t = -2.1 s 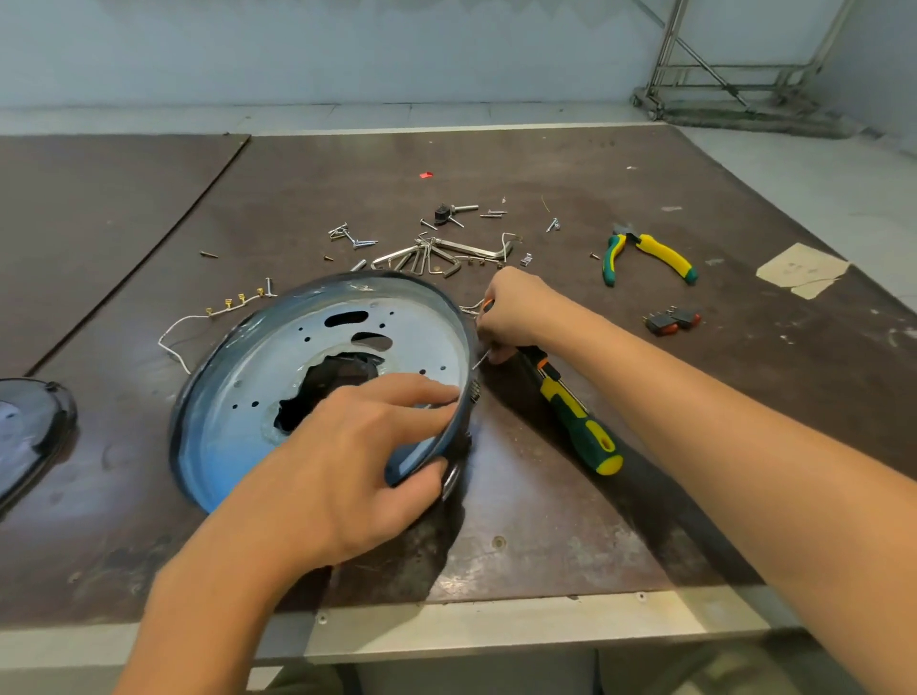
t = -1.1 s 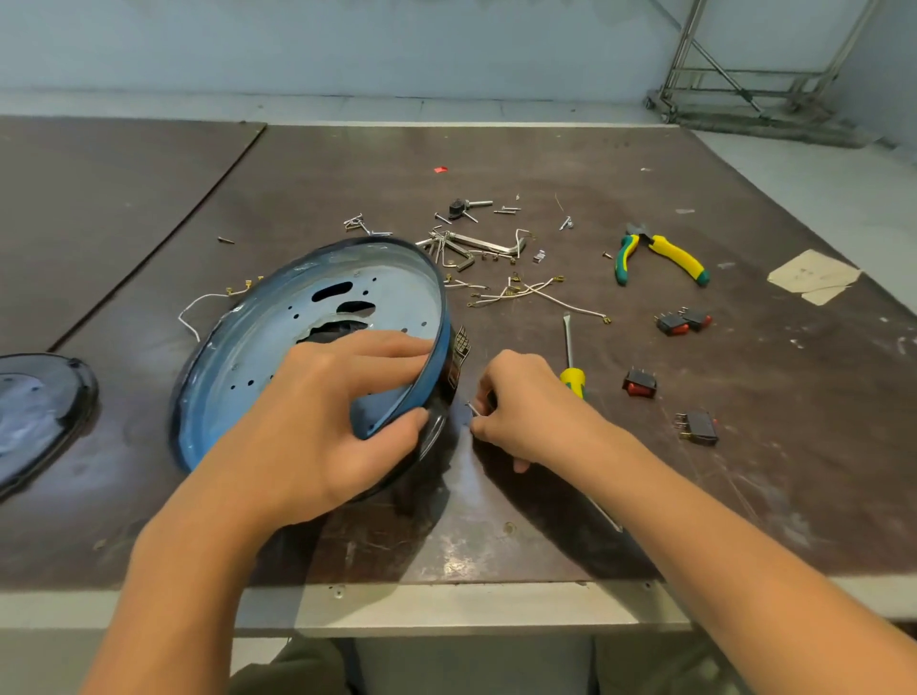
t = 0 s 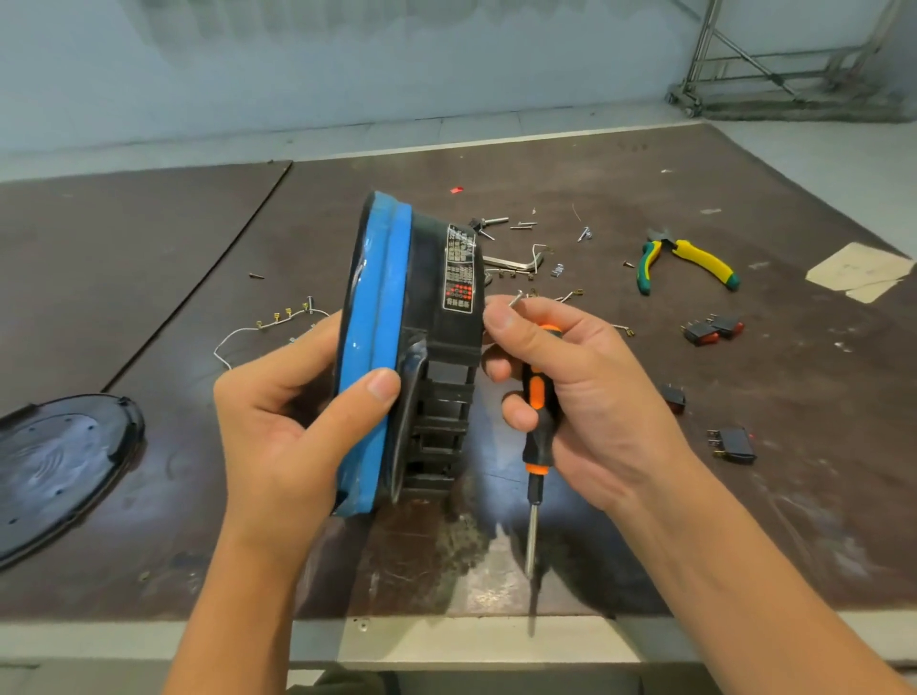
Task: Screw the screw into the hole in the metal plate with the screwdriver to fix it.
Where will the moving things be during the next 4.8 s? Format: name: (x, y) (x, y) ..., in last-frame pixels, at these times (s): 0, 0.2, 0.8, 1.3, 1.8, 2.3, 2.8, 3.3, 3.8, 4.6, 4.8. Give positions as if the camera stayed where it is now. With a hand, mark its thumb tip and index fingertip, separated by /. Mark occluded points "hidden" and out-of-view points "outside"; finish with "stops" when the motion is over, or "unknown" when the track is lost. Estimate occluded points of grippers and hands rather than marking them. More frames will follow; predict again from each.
round black base with blue metal plate: (405, 351) (379, 353) (395, 353) (393, 347) (395, 352) (349, 408) (357, 410) (408, 407) stops
black and orange screwdriver: (539, 450) (521, 453) (533, 413) (540, 419) (599, 447) (556, 491) (546, 511) (651, 495) (675, 464) (629, 426) (587, 375)
small silver screw: (510, 305) (486, 305) (496, 246) (501, 261) (525, 317) hidden hidden hidden (572, 384) (523, 359) (519, 382)
left hand: (389, 376)/(407, 340) (339, 371)/(357, 332) (334, 355)/(363, 304) (362, 370)/(373, 319) (458, 388)/(468, 331) (467, 443)/(479, 403) (475, 451)/(482, 424) (521, 467)/(528, 441) (518, 471)/(515, 450) (524, 464)/(533, 435) (527, 463)/(531, 436)
right hand: (488, 320)/(475, 320) (482, 312)/(461, 312) (477, 276)/(469, 273) (481, 289)/(474, 291) (521, 342)/(511, 346) (492, 418)/(479, 416) (487, 434)/(496, 435) (558, 441)/(543, 454) (578, 392)/(565, 380) (533, 356)/(514, 355) (515, 381)/(522, 372)

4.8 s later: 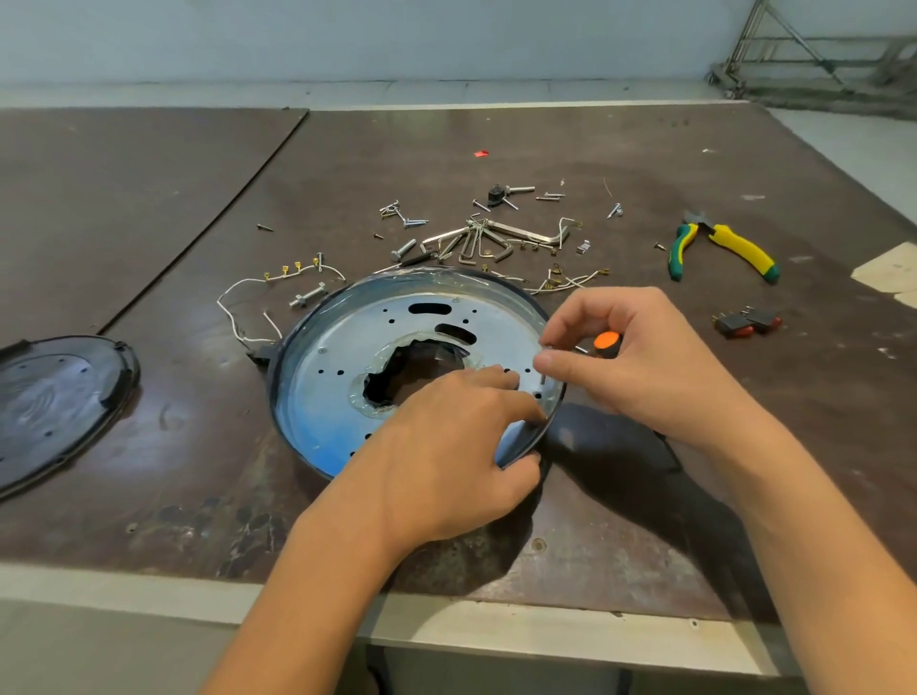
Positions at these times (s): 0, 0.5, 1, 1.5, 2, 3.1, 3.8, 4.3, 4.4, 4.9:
black and orange screwdriver: (616, 358) (589, 356) (587, 369) (580, 371) (579, 361) (582, 326) (571, 320) (560, 331) (560, 325) (568, 327)
small silver screw: (543, 360) (531, 382) (531, 385) (531, 387) (532, 389) (542, 403) stops
right hand: (536, 358)/(545, 350) (520, 371)/(534, 375) (525, 372)/(541, 397) (525, 379)/(550, 401) (526, 373)/(533, 383) (582, 274)/(579, 221) (551, 252)/(561, 240) (532, 264)/(563, 240) (562, 240)/(544, 228) (544, 261)/(586, 239)

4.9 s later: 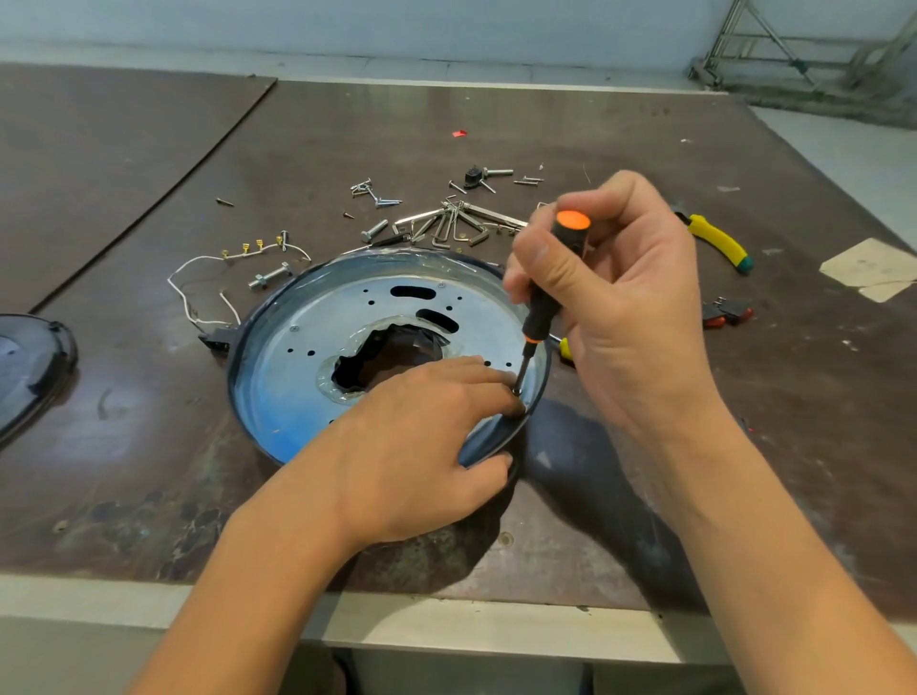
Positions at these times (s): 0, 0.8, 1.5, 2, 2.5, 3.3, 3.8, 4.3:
right hand: (517, 239)/(562, 216) (560, 199)/(508, 214) (528, 224)/(542, 222) (588, 188)/(511, 212) (539, 223)/(508, 223) (533, 218)/(495, 222) (514, 250)/(538, 234) (522, 234)/(558, 230)

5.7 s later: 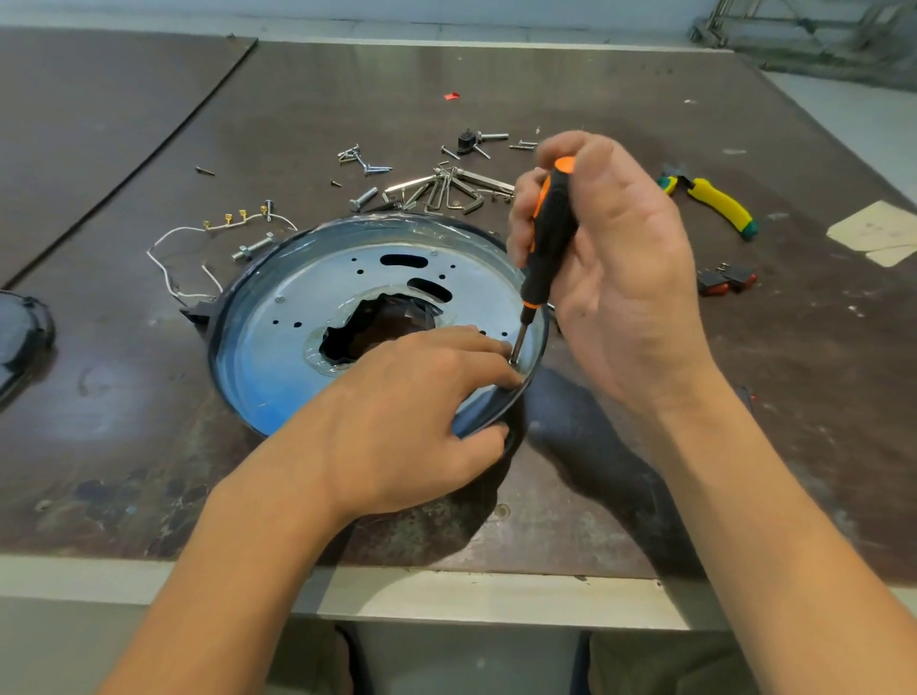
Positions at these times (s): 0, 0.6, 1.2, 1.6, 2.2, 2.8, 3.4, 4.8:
black and orange screwdriver: (542, 271) (523, 277) (522, 283) (525, 279) (508, 295) (521, 278) (537, 273) (533, 276)
right hand: (564, 164)/(535, 162) (520, 185)/(509, 176) (492, 204)/(523, 176) (524, 183)/(508, 177) (486, 207)/(495, 199) (540, 178)/(499, 183) (603, 151)/(533, 157) (529, 182)/(544, 183)

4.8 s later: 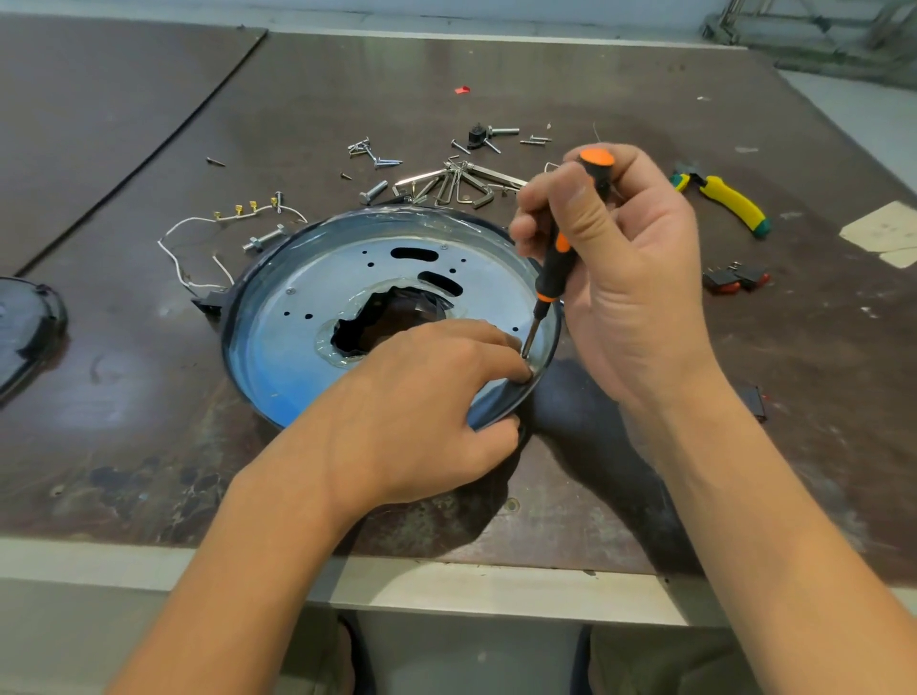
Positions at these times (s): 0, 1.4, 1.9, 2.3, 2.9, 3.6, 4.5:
round black base with blue metal plate: (390, 322) (388, 328) (389, 324) (388, 314) (377, 200) (386, 194) (356, 207)
black and orange screwdriver: (556, 268) (584, 346) (577, 352) stops
left hand: (518, 413)/(534, 376) (500, 308)/(500, 281) (461, 464)/(448, 313) (480, 438)/(455, 316) (450, 346)/(411, 189) (356, 263)/(368, 180) (234, 164)/(221, 80)
right hand: (549, 175)/(563, 176) (551, 306)/(541, 253) (563, 288)/(547, 271) (556, 263)/(521, 258) (556, 251)/(538, 227) (564, 238)/(533, 222) (438, 322)/(393, 201)

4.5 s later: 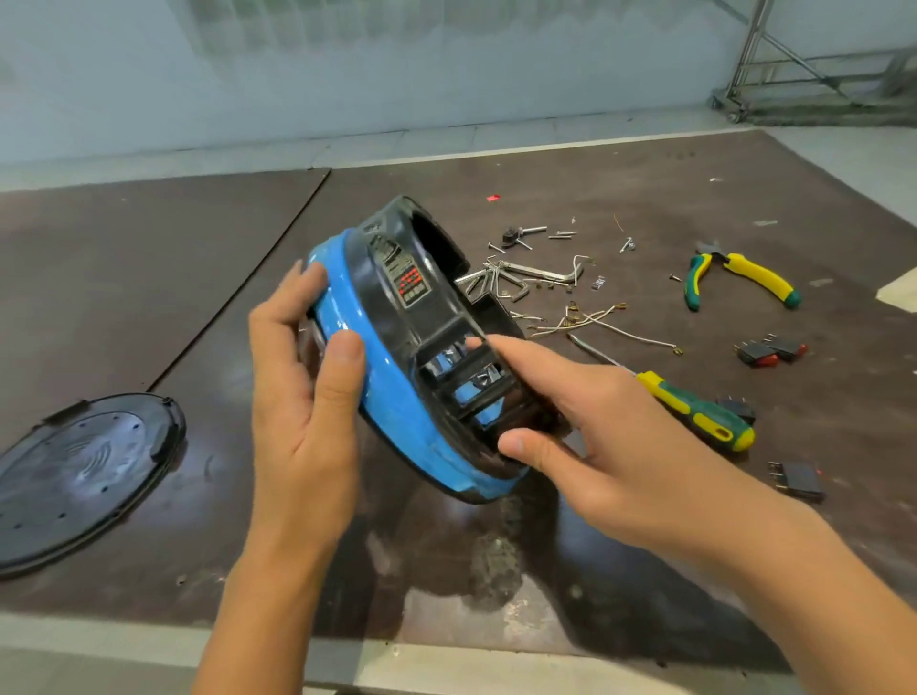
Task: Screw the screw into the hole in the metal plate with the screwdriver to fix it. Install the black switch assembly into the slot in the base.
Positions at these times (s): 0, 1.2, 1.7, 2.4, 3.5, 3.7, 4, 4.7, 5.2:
round black base with blue metal plate: (430, 351) (478, 411) (522, 402) stops
black switch with red rocker: (798, 480) hidden (835, 493) (667, 471) (628, 474) (623, 465) stops
left hand: (348, 333)/(336, 274) (524, 480)/(471, 480) (608, 446)/(546, 464) (620, 472)/(586, 431) (639, 511)/(584, 443) (633, 507)/(588, 430) (643, 485)/(594, 424) (621, 457)/(589, 431) (614, 449)/(586, 432)
right hand: (496, 430)/(457, 343) (665, 407)/(638, 371) (787, 517)/(796, 480) (641, 445)/(617, 444) (593, 487)/(610, 468) (580, 486)/(609, 457) (612, 463)/(613, 450) (604, 457)/(613, 460) (667, 385)/(668, 384)

